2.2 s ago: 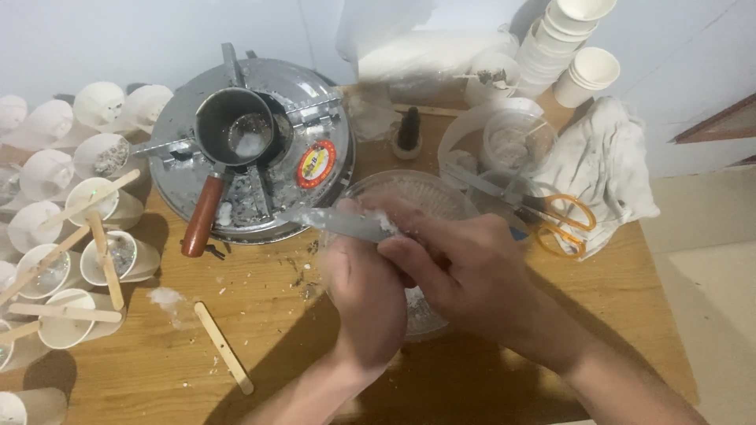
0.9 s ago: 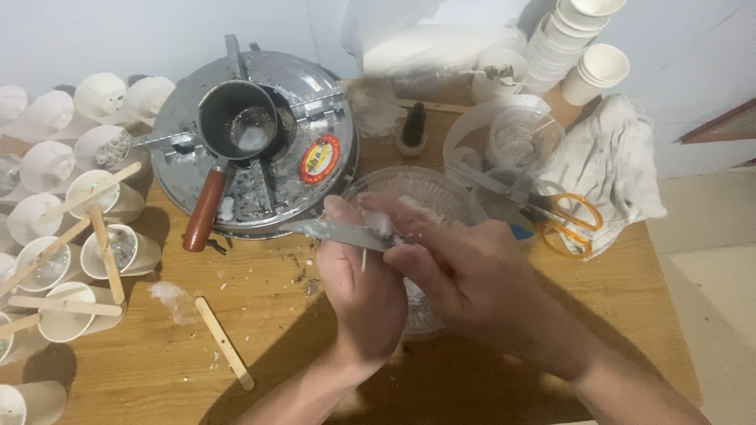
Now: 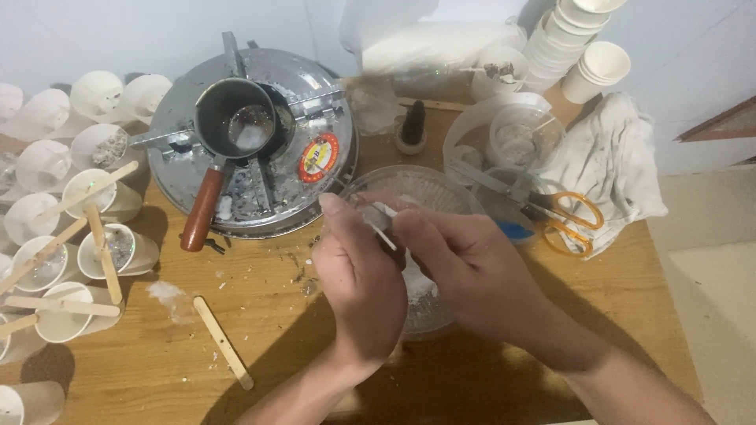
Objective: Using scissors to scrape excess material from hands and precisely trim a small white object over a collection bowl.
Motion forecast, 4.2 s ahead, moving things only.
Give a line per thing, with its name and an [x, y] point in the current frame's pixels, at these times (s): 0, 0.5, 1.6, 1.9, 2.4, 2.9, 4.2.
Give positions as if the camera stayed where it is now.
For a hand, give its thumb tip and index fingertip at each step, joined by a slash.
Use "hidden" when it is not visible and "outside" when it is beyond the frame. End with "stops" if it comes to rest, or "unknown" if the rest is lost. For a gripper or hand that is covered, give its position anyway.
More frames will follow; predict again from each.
knife with yellow handle: [396, 224] [399, 220] [396, 227] [399, 225] [418, 205] [402, 213] [418, 224]
small white candle piece with wick: [378, 218] [374, 211] [379, 217] [395, 228] [384, 201] [387, 210] [397, 220]
left hand: [332, 201]/[378, 266] [333, 187]/[368, 255] [336, 196]/[386, 260] [342, 205]/[382, 250] [344, 171]/[383, 237] [360, 183]/[382, 243] [372, 192]/[395, 234]
right hand: [404, 221]/[425, 270] [410, 231]/[381, 218] [409, 231]/[371, 198] [412, 219]/[406, 256] [415, 197]/[390, 222] [416, 227]/[395, 184] [426, 206]/[372, 208]

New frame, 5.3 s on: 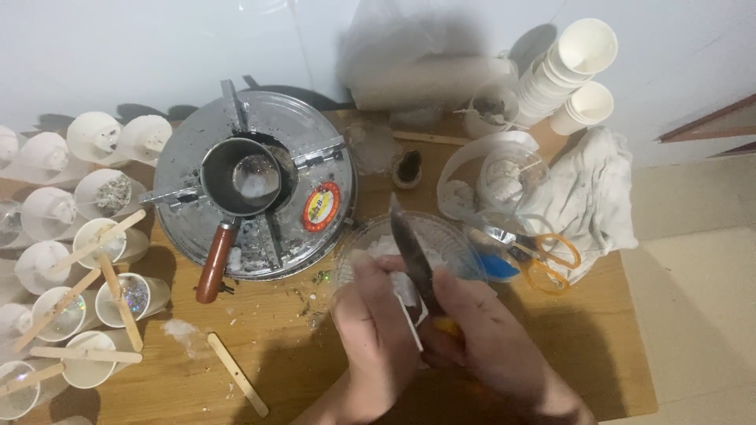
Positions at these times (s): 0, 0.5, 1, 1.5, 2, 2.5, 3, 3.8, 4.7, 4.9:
knife with yellow handle: [426, 289] [411, 295] [433, 283] [412, 293] [426, 283] [413, 291] [419, 293] [428, 284] [478, 258] [469, 260]
small white candle piece with wick: [404, 290] [401, 282] [411, 283] [403, 281] [407, 286] [405, 281] [399, 278] [405, 281] [414, 281] [418, 279]
left hand: [365, 258]/[416, 289] [381, 280]/[372, 281] [382, 244]/[423, 294] [377, 257]/[387, 309] [399, 263]/[405, 284] [361, 267]/[353, 253] [371, 250]/[384, 289] [379, 242]/[403, 293] [393, 251]/[396, 315] [395, 269]/[406, 310]
right hand: [437, 275]/[378, 276] [424, 302]/[398, 260] [444, 267]/[435, 327] [422, 302]/[401, 253] [439, 262]/[383, 267] [420, 293]/[394, 255] [436, 293]/[423, 329] [434, 274]/[383, 281] [428, 285]/[431, 281] [424, 280]/[423, 278]

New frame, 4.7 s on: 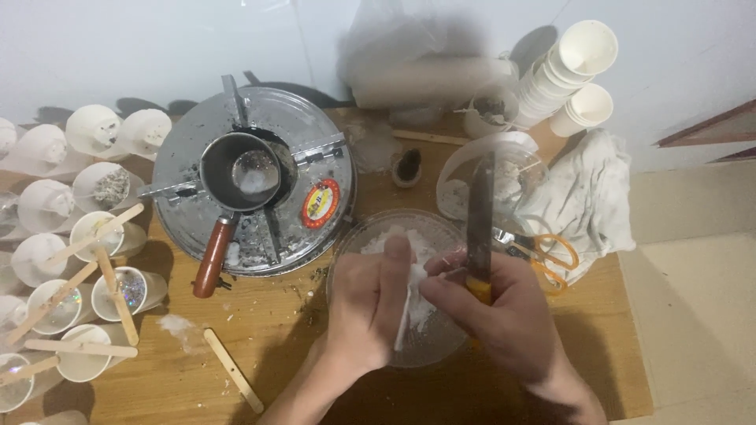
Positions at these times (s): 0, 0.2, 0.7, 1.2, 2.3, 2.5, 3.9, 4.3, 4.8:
knife with yellow handle: [478, 257] [470, 260] [477, 258] [440, 277] [414, 282] [418, 281] [433, 279] [440, 285] [430, 281]
small white candle piece with wick: [415, 279] [418, 276] [426, 261] [412, 260] [410, 272] stops
left hand: [394, 247]/[396, 313] [396, 266]/[406, 307] [406, 245]/[420, 283] [390, 234]/[405, 288] [407, 277]/[391, 296] [406, 274]/[399, 280] [385, 245]/[408, 311] [407, 267]/[392, 316] [396, 245]/[404, 296]
right hand: [428, 283]/[431, 280] [424, 279]/[423, 277] [435, 265]/[432, 266] [422, 274]/[410, 272] [432, 291]/[401, 255] [431, 287]/[410, 281] [450, 279]/[465, 324] [449, 287]/[403, 251] [444, 269]/[451, 324]

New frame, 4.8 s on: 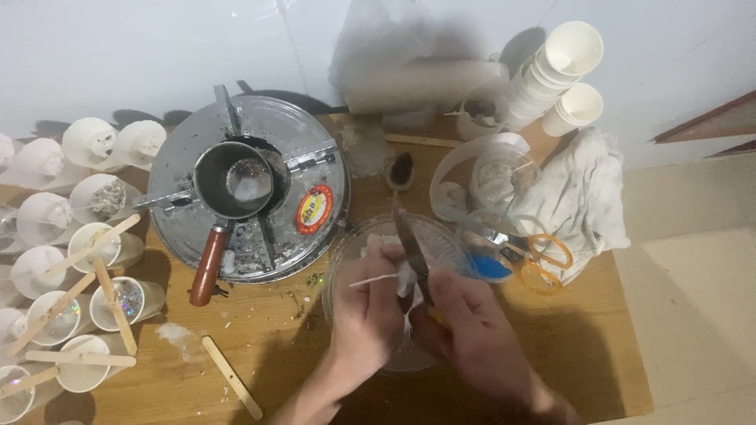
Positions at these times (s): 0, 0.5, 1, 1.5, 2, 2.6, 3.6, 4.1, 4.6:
knife with yellow handle: [424, 283] [419, 285] [470, 257] [471, 252] [428, 280] [409, 296] [387, 291] [381, 285] [382, 276]
small white candle piece with wick: [406, 280] [403, 277] [412, 270] [421, 261] [407, 272] [383, 281] [373, 281] [375, 275] [378, 267]
left hand: [389, 248]/[398, 300] [376, 244]/[393, 304] [389, 259]/[388, 301] [397, 274]/[406, 293] [386, 242]/[395, 286] [350, 277]/[361, 297] [331, 255]/[368, 298] [337, 256]/[362, 307] [352, 262]/[378, 285]
right hand: [437, 271]/[445, 326] [435, 283]/[453, 327] [426, 278]/[418, 272] [427, 276]/[428, 271] [407, 286]/[404, 278] [417, 299]/[393, 246] [397, 298]/[373, 251] [398, 295]/[376, 254] [397, 284]/[379, 245]

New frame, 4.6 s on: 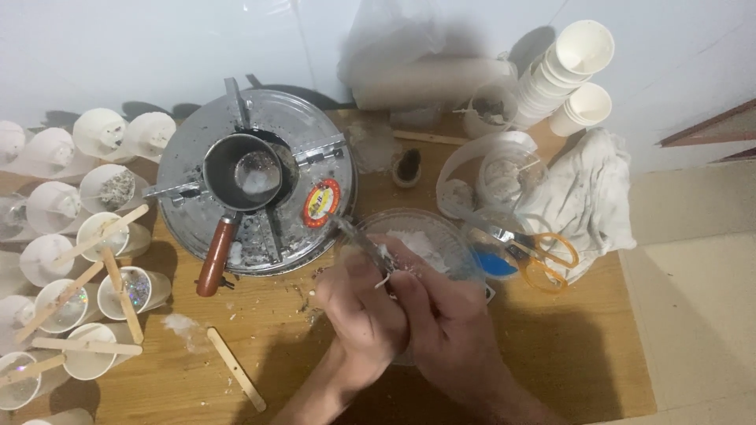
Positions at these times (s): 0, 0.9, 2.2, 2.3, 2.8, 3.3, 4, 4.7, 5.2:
knife with yellow handle: [387, 270] [393, 281] [417, 272] [418, 277] [421, 280] [395, 276] [417, 281] [404, 268] [399, 279]
left hand: [358, 255]/[383, 279] [359, 253]/[373, 286] [372, 250]/[377, 281] [359, 247]/[369, 285] [378, 234]/[413, 281] [360, 247]/[366, 296] [361, 226]/[390, 286] [352, 235]/[392, 282] [342, 225]/[373, 278]
right hand: [402, 277]/[385, 240] [406, 293]/[394, 235] [427, 279]/[393, 245] [428, 277]/[410, 267] [429, 280]/[389, 239] [409, 282]/[382, 249] [429, 278]/[403, 293] [417, 266]/[430, 317] [414, 284]/[392, 239]

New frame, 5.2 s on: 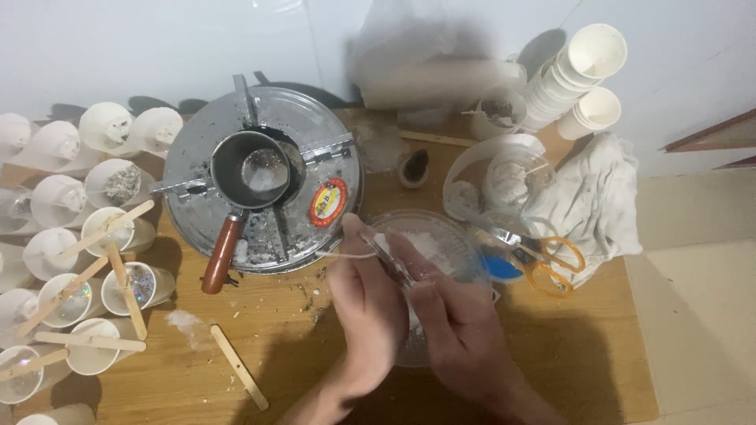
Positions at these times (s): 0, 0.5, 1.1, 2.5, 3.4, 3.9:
knife with yellow handle: [405, 281] [415, 275] [400, 273] [411, 266] [467, 256] [474, 252]
small white candle piece with wick: [384, 249] [389, 255] [388, 253] [409, 279] [402, 252] [398, 265]
left hand: [349, 225]/[378, 279] [358, 236]/[384, 293] [357, 239]/[385, 285] [381, 258]/[392, 275] [389, 238]/[414, 277] [385, 220]/[387, 288]
right hand: [420, 286]/[398, 240] [426, 267]/[404, 260] [413, 280]/[389, 237] [425, 277]/[401, 270] [446, 255]/[444, 286] [411, 275]/[418, 273]

